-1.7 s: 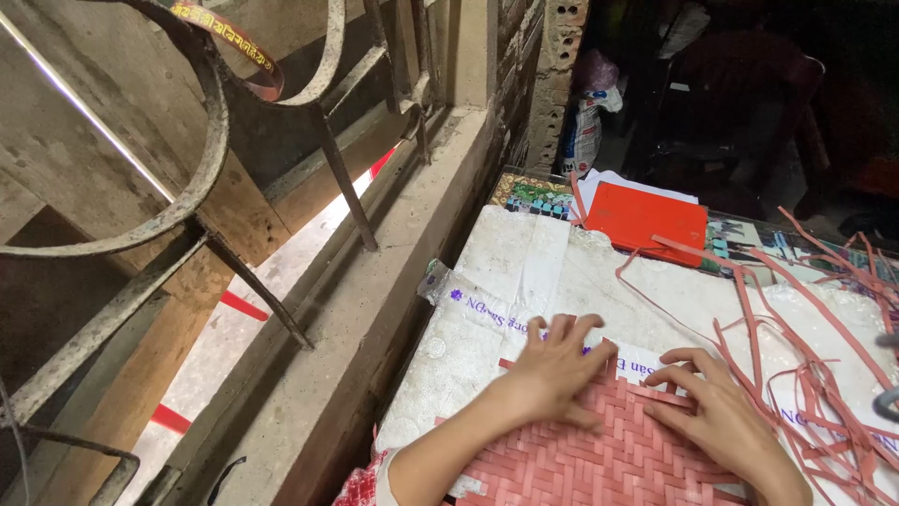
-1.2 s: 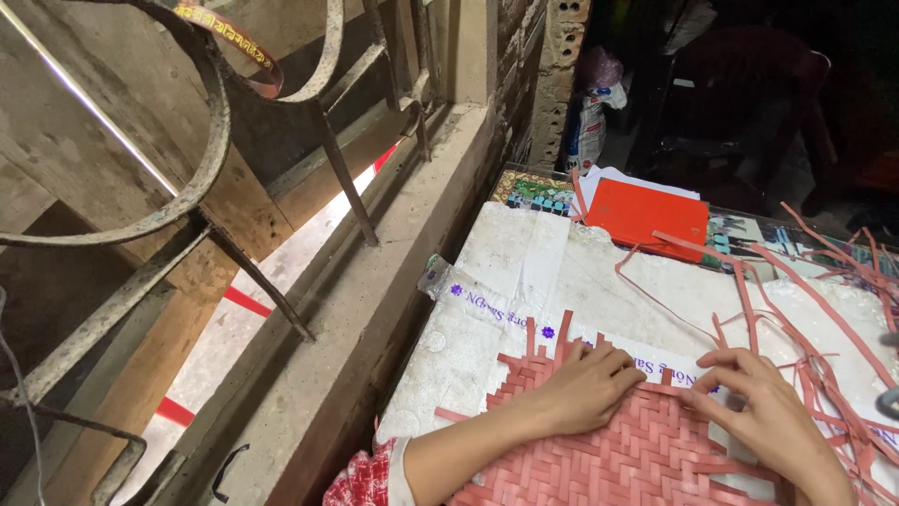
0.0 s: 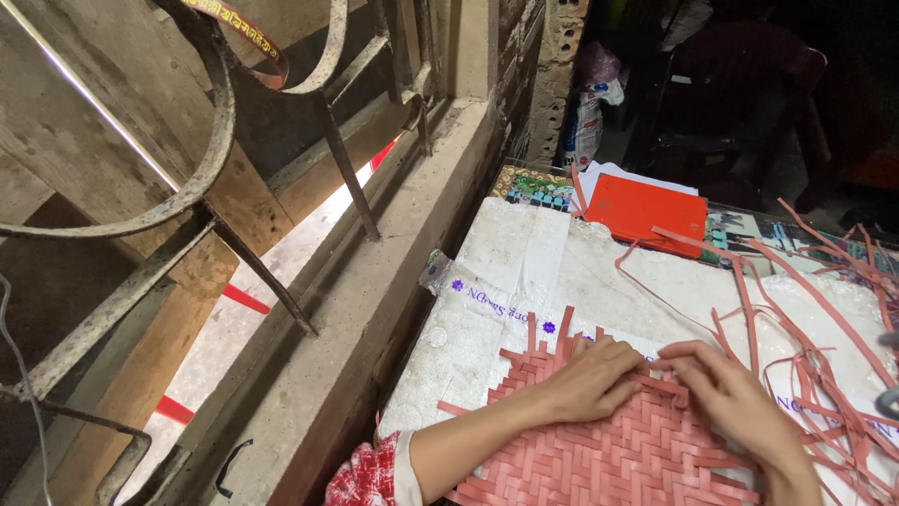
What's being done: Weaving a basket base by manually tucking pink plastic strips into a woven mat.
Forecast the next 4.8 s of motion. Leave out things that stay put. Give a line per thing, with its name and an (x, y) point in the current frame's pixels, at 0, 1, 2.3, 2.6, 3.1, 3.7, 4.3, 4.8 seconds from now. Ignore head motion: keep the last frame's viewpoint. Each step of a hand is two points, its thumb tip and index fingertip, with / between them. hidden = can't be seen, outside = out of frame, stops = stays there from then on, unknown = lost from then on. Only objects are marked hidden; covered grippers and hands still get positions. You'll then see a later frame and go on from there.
left hand: (636, 385)/(638, 378) (644, 385)/(640, 381) (635, 380)/(649, 379) (636, 376)/(645, 376) (636, 375)/(644, 373) (630, 401)/(660, 359) (648, 459)/(668, 371) (635, 380)/(648, 356)
right hand: (677, 364)/(659, 357) (684, 396)/(681, 360) (686, 407)/(692, 398) (680, 407)/(677, 395) (683, 386)/(698, 397) (673, 394)/(700, 409) (666, 415)/(691, 408) (668, 419)/(681, 390)

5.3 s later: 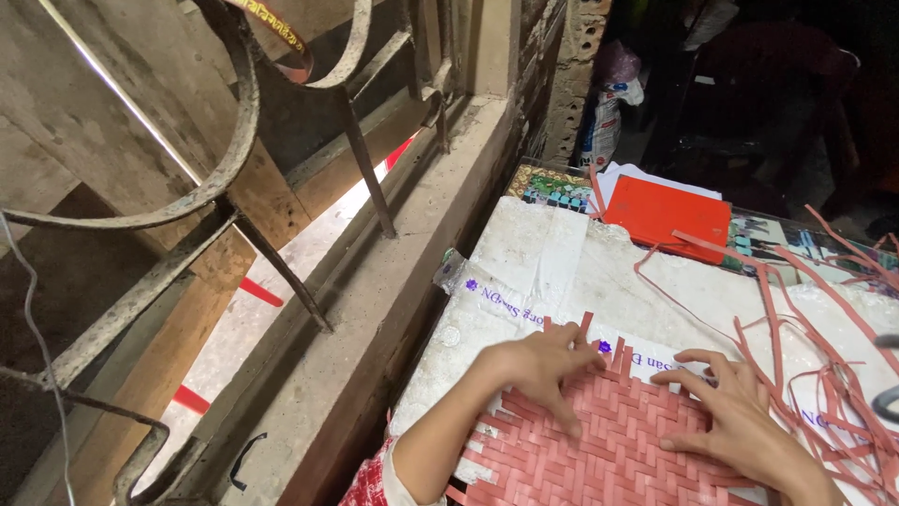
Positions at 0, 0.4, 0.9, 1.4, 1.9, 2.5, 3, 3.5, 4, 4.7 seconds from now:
right hand: (657, 443)/(649, 385) (657, 441)/(649, 390) (659, 439)/(649, 395) (622, 363)/(621, 336) (620, 375)/(611, 374) (631, 400)/(611, 398) (619, 383)/(609, 374) (616, 376)/(614, 369) (613, 368)/(615, 365) (616, 375)/(617, 357)

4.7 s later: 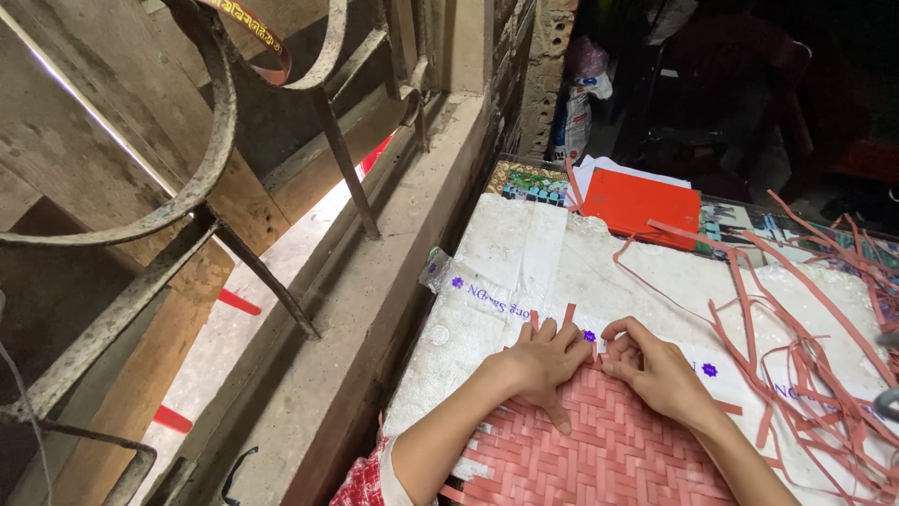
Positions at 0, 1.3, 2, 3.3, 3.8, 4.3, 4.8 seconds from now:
left hand: (564, 436)/(583, 357) (565, 438)/(588, 350) (565, 435)/(584, 360) (565, 435)/(584, 362) (566, 435)/(583, 363) (567, 437)/(589, 361) (567, 436)/(601, 357)
right hand: (603, 363)/(603, 346) (600, 362)/(611, 359) (605, 354)/(606, 357) (620, 375)/(601, 365) (617, 377)/(601, 369) (630, 373)/(622, 348) (612, 395)/(609, 358)

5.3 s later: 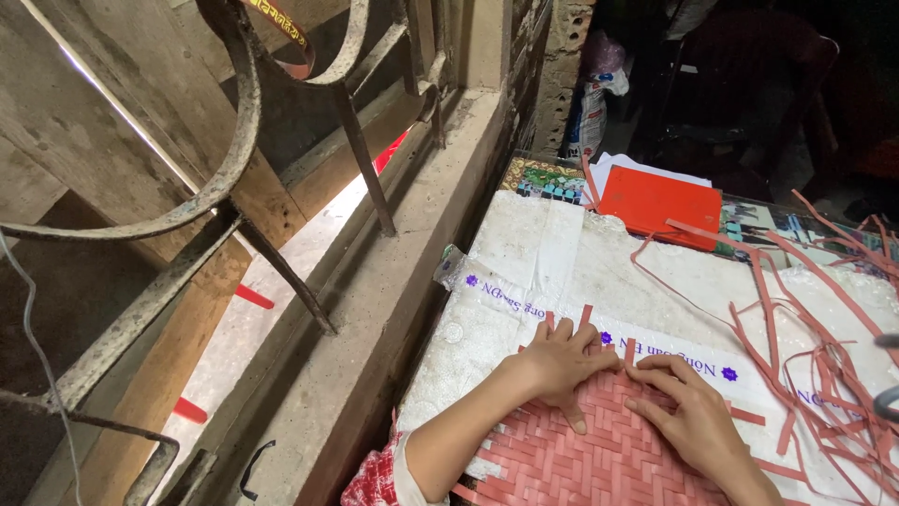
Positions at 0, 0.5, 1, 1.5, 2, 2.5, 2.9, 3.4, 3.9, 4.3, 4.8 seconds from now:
left hand: (579, 433)/(615, 367) (582, 434)/(618, 365) (580, 439)/(617, 358) (582, 435)/(617, 367) (587, 390)/(635, 344) (589, 325)/(591, 288) (592, 363)/(582, 337) (582, 396)/(598, 322) (582, 395)/(602, 318) (583, 395)/(600, 325) (580, 399)/(598, 329)
right hand: (629, 402)/(628, 374) (631, 407)/(619, 382) (638, 412)/(618, 393) (641, 409)/(617, 394) (652, 394)/(643, 374) (645, 399)/(638, 375) (635, 386)/(624, 361) (595, 346)/(608, 351) (602, 353)/(607, 349) (606, 369)/(594, 366) (591, 364)/(588, 353)

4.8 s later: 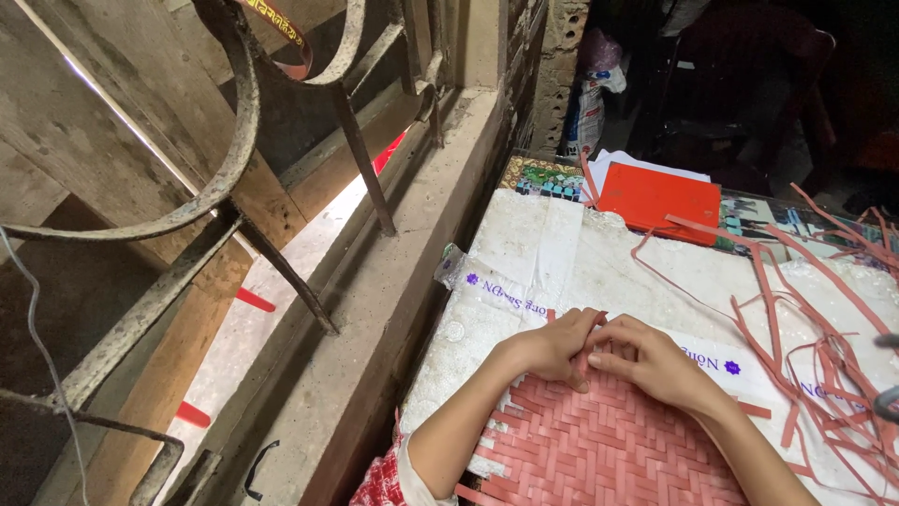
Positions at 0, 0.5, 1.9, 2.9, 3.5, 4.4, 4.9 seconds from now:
left hand: (582, 396)/(599, 325) (583, 396)/(594, 333) (585, 397)/(594, 336) (585, 393)/(603, 322) (587, 394)/(603, 317) (585, 361)/(600, 335) (595, 355)/(603, 335)
right hand: (593, 360)/(589, 350) (590, 360)/(592, 355) (596, 358)/(589, 353) (607, 379)/(592, 369) (580, 435)/(593, 361) (583, 436)/(599, 364) (592, 438)/(616, 408)

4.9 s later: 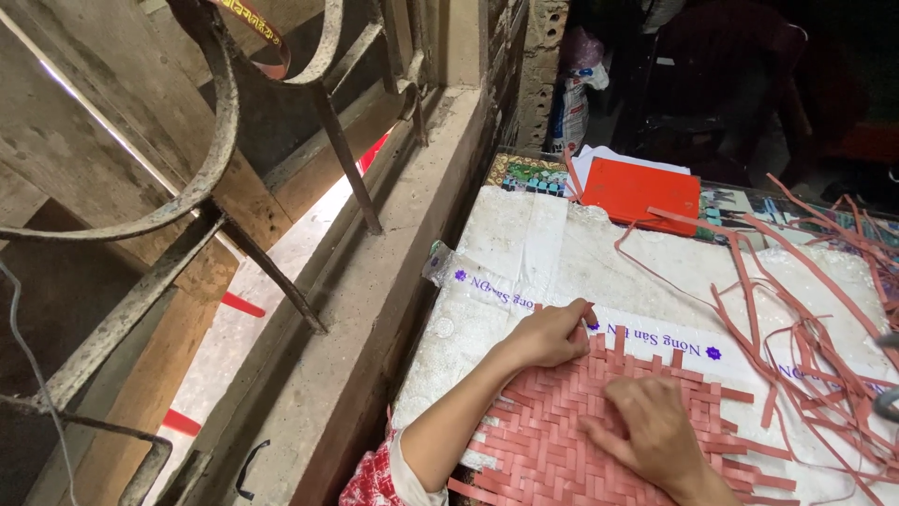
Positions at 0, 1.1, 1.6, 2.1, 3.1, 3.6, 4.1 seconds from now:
left hand: (582, 346)/(589, 326) (573, 321)/(575, 321) (584, 380)/(580, 333) (573, 400)/(600, 319) (603, 363)/(599, 308) (600, 325)/(579, 276) (560, 328)/(566, 332)
right hand: (581, 426)/(603, 397) (584, 399)/(588, 366) (635, 377)/(626, 356) (631, 376)/(630, 360) (618, 391)/(643, 377) (618, 392)/(644, 364) (621, 395)/(642, 357)

